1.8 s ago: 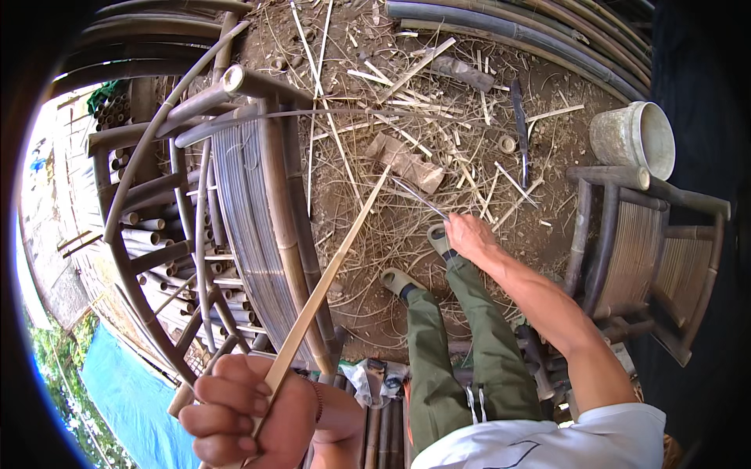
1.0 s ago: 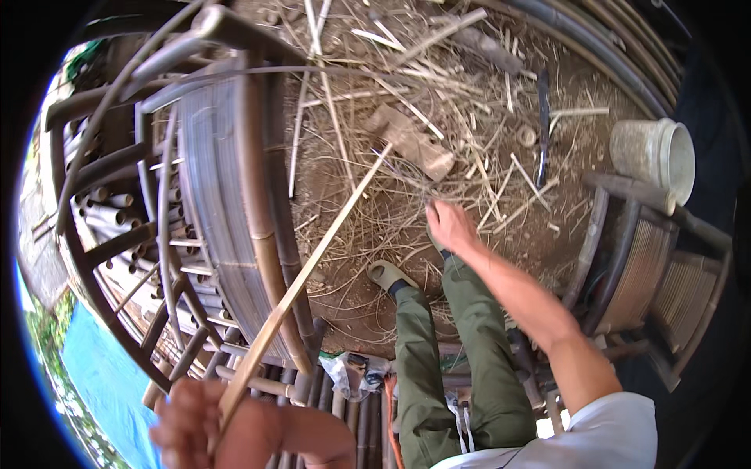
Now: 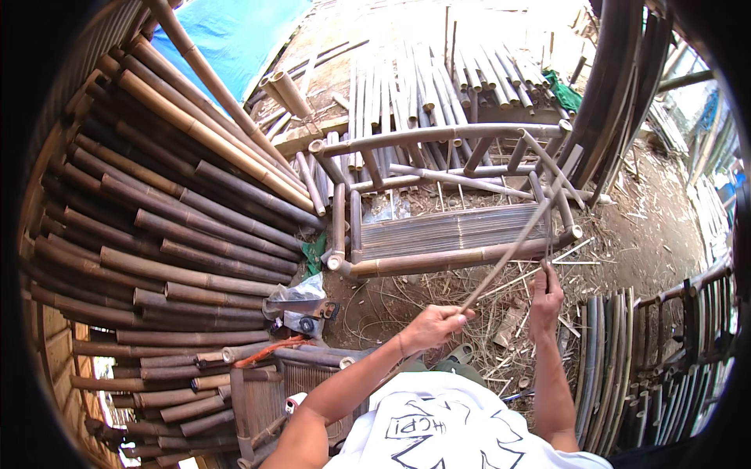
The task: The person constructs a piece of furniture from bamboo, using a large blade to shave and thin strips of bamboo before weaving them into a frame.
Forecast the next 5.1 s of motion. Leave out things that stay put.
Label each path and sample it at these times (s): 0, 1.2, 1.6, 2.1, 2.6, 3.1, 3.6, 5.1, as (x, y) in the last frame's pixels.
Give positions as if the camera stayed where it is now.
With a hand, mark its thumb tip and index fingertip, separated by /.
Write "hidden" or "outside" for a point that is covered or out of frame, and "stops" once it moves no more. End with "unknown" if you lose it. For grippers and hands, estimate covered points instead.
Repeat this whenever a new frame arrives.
machete with wooden handle: (548, 252) (504, 261) (573, 219) (466, 286) (468, 263) (500, 230) (540, 203) (559, 195)
narrow bamboo strip: (516, 243) (492, 268) (501, 293) (467, 256) (461, 275) (461, 289) (471, 300) (481, 306)
left hand: (463, 319)/(470, 315) (420, 368)/(421, 353) (421, 384)/(425, 370) (440, 317)/(447, 304) (433, 346)/(439, 327) (410, 391)/(417, 372) (402, 407)/(410, 389) (393, 415)/(412, 401)
right hand: (538, 271)/(537, 267) (517, 286)/(523, 281) (573, 238)/(573, 251) (488, 300)/(499, 292) (483, 292)/(491, 285) (507, 269)/(513, 266) (544, 231)/(541, 234) (561, 211)/(561, 216)

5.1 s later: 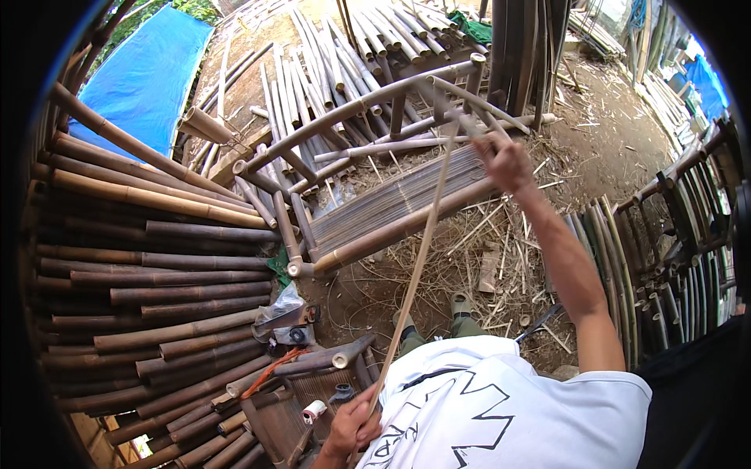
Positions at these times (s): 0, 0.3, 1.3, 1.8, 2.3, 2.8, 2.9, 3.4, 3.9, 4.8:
machete with wooden handle: (469, 127) (387, 227) (431, 162) (453, 186) (471, 178) (404, 253) (399, 261) (419, 214) (504, 115) (404, 226)
narrow bamboo strip: (418, 270) (374, 253) (416, 263) (198, 191) (411, 233) (396, 187) (393, 192) (414, 222) (444, 233) (401, 210)
left hand: (362, 403)/(381, 384) (365, 325)/(376, 310) (387, 380)/(393, 358) (273, 290)/(274, 275) (416, 304)/(400, 274) (389, 284)/(392, 273) (387, 289)/(387, 277) (382, 349)/(380, 331) (366, 396)/(366, 385) (389, 279)/(392, 259)
right hand: (475, 142)/(482, 147) (416, 244)/(430, 231) (457, 180)/(465, 178) (450, 200)/(445, 213) (450, 180)/(447, 187) (416, 266)/(438, 251) (411, 272)/(433, 255) (444, 207)/(457, 196) (510, 134)/(521, 142) (416, 265)/(435, 248)

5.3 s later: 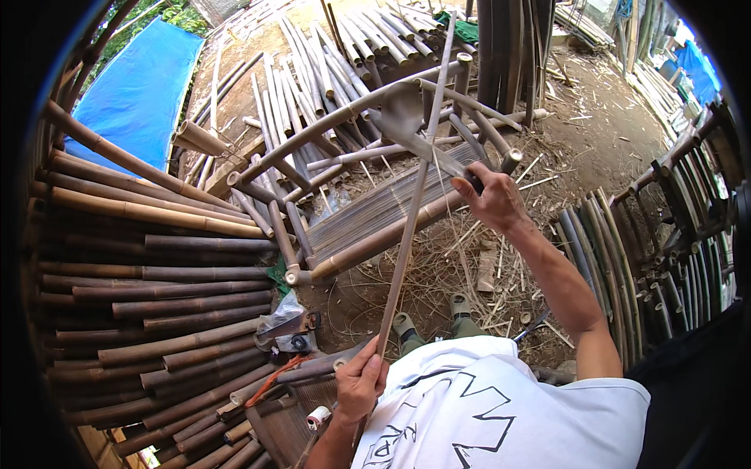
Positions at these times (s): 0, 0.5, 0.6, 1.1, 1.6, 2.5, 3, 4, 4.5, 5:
machete with wooden handle: (437, 157) (432, 184) (472, 133) (592, 96) (402, 257) (489, 129) (427, 211) (443, 181) (387, 273) (401, 250)
narrow bamboo strip: (408, 232) (415, 232) (430, 228) (421, 298) (408, 209) (430, 241) (415, 238) (419, 236) (386, 239) (399, 243)
left hand: (378, 356)/(381, 333) (374, 373)/(378, 354) (372, 381)/(377, 362) (345, 427)/(346, 418) (386, 261)/(399, 237) (381, 347)/(396, 323) (393, 321)/(403, 302) (408, 294)/(416, 277) (387, 280)/(394, 270) (396, 293)/(401, 280)
right hand: (458, 183)/(468, 182) (462, 196)/(470, 188) (483, 160)/(489, 163) (579, 91)/(581, 113) (424, 262)/(445, 243) (483, 160)/(496, 168) (441, 237)/(461, 232) (437, 199)/(436, 209) (407, 288)/(426, 263) (414, 269)/(436, 249)

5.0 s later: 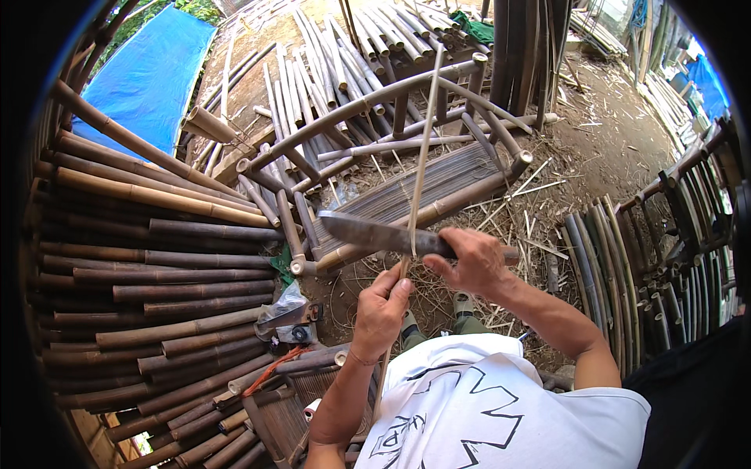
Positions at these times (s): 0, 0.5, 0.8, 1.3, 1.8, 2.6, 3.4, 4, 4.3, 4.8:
machete with wooden handle: (413, 242) (479, 170) (543, 124) (428, 231) (533, 126) (449, 230) (547, 148) (481, 137) (543, 135) (573, 107)
narrow bamboo strip: (412, 234) (436, 249) (442, 269) (426, 221) (456, 258) (425, 233) (442, 250) (435, 204) (452, 211) (416, 159)
left hand: (406, 284)/(412, 272) (393, 367)/(398, 349) (369, 397)/(375, 384) (412, 280)/(417, 261) (380, 385)/(390, 368) (418, 283)/(421, 275) (426, 343)/(428, 325) (395, 289)/(401, 269) (350, 310)/(362, 290) (415, 161)/(407, 176)
right hand: (425, 261)/(447, 243) (487, 188)/(508, 191) (545, 150)/(553, 165) (438, 254)/(461, 242) (538, 152)/(539, 166) (463, 247)/(478, 239) (556, 160)/(549, 174) (489, 160)/(497, 175) (547, 121)/(531, 137) (561, 104)/(560, 110)

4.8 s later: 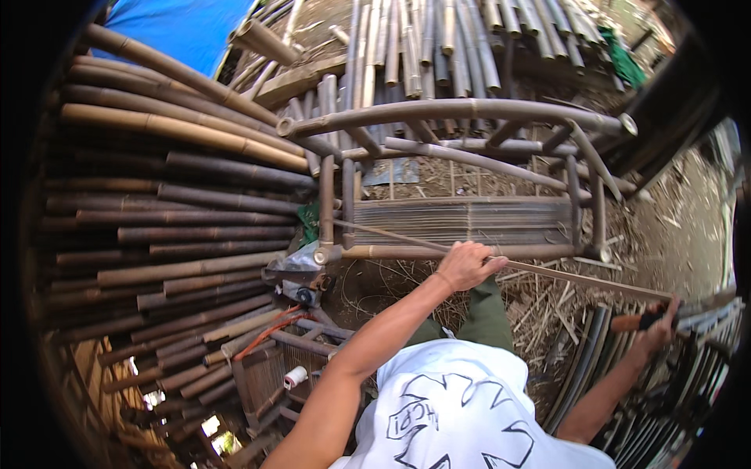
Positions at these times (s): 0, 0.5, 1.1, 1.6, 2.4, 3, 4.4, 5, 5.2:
machete with wooden handle: (678, 312) (665, 225) (622, 219) (554, 218) (569, 217) (558, 256) (423, 330) (506, 428) (504, 445)
narrow bamboo strip: (505, 263) (507, 198) (521, 202) (507, 199) (477, 204) (467, 195) hidden hidden hidden
wide bamboo slat: (487, 162) (487, 162) (487, 162) (487, 162) (487, 162) (474, 163) (278, 447) (424, 430) (441, 433)
left hand: (503, 264)/(483, 265) (494, 201)/(474, 213) (512, 202)/(498, 207) (505, 196)/(488, 202) (472, 221)/(461, 201) (463, 167)/(464, 158) (248, 423)/(257, 371) (415, 400)/(417, 399) (429, 405)/(434, 402)
right hand: (674, 298)/(668, 298) (650, 217)/(644, 222) (620, 210)/(624, 213) (549, 234)/(556, 223) (575, 228)/(574, 221) (559, 270)/(568, 254) (387, 346)/(390, 335) (482, 446)/(507, 426) (483, 462)/(500, 446)

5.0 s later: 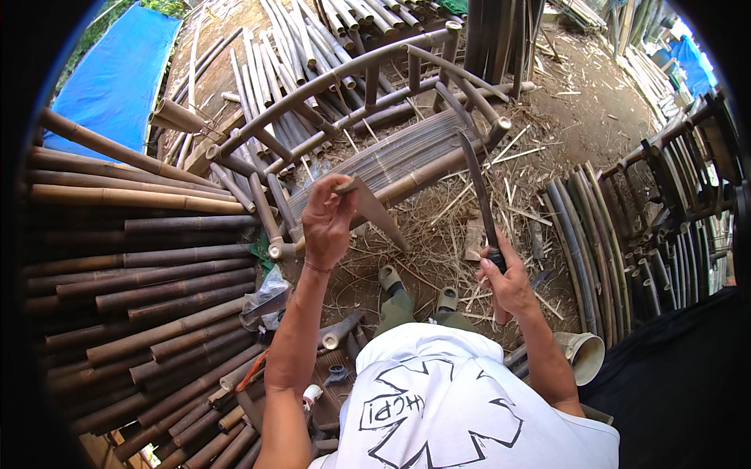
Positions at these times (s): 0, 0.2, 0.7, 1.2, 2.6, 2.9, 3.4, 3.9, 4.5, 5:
machete with wooden handle: (488, 225) (500, 237) (493, 240) (465, 251) (474, 216) (433, 240) (433, 224) (429, 221) (417, 233) (441, 273)
wide bamboo slat: (375, 213) (381, 211) (417, 227) (419, 237) (431, 225) (402, 204) (408, 207) (367, 228) (352, 238) (377, 242)
left hand: (352, 194)/(347, 181) (367, 195)/(365, 180) (439, 236)/(434, 224) (451, 248)/(450, 237) (458, 171)/(452, 153) (440, 153)/(430, 151) (428, 182)/(425, 173) (426, 182)/(416, 173) (378, 166)/(380, 176) (316, 162)/(328, 174)
right hand: (485, 261)/(491, 228) (500, 273)/(502, 249) (500, 291)/(502, 268) (476, 295)/(484, 269) (487, 260)/(493, 253) (447, 253)/(458, 250) (427, 240)/(437, 241) (428, 241)/(433, 243) (419, 254)/(424, 255) (436, 280)/(438, 285)

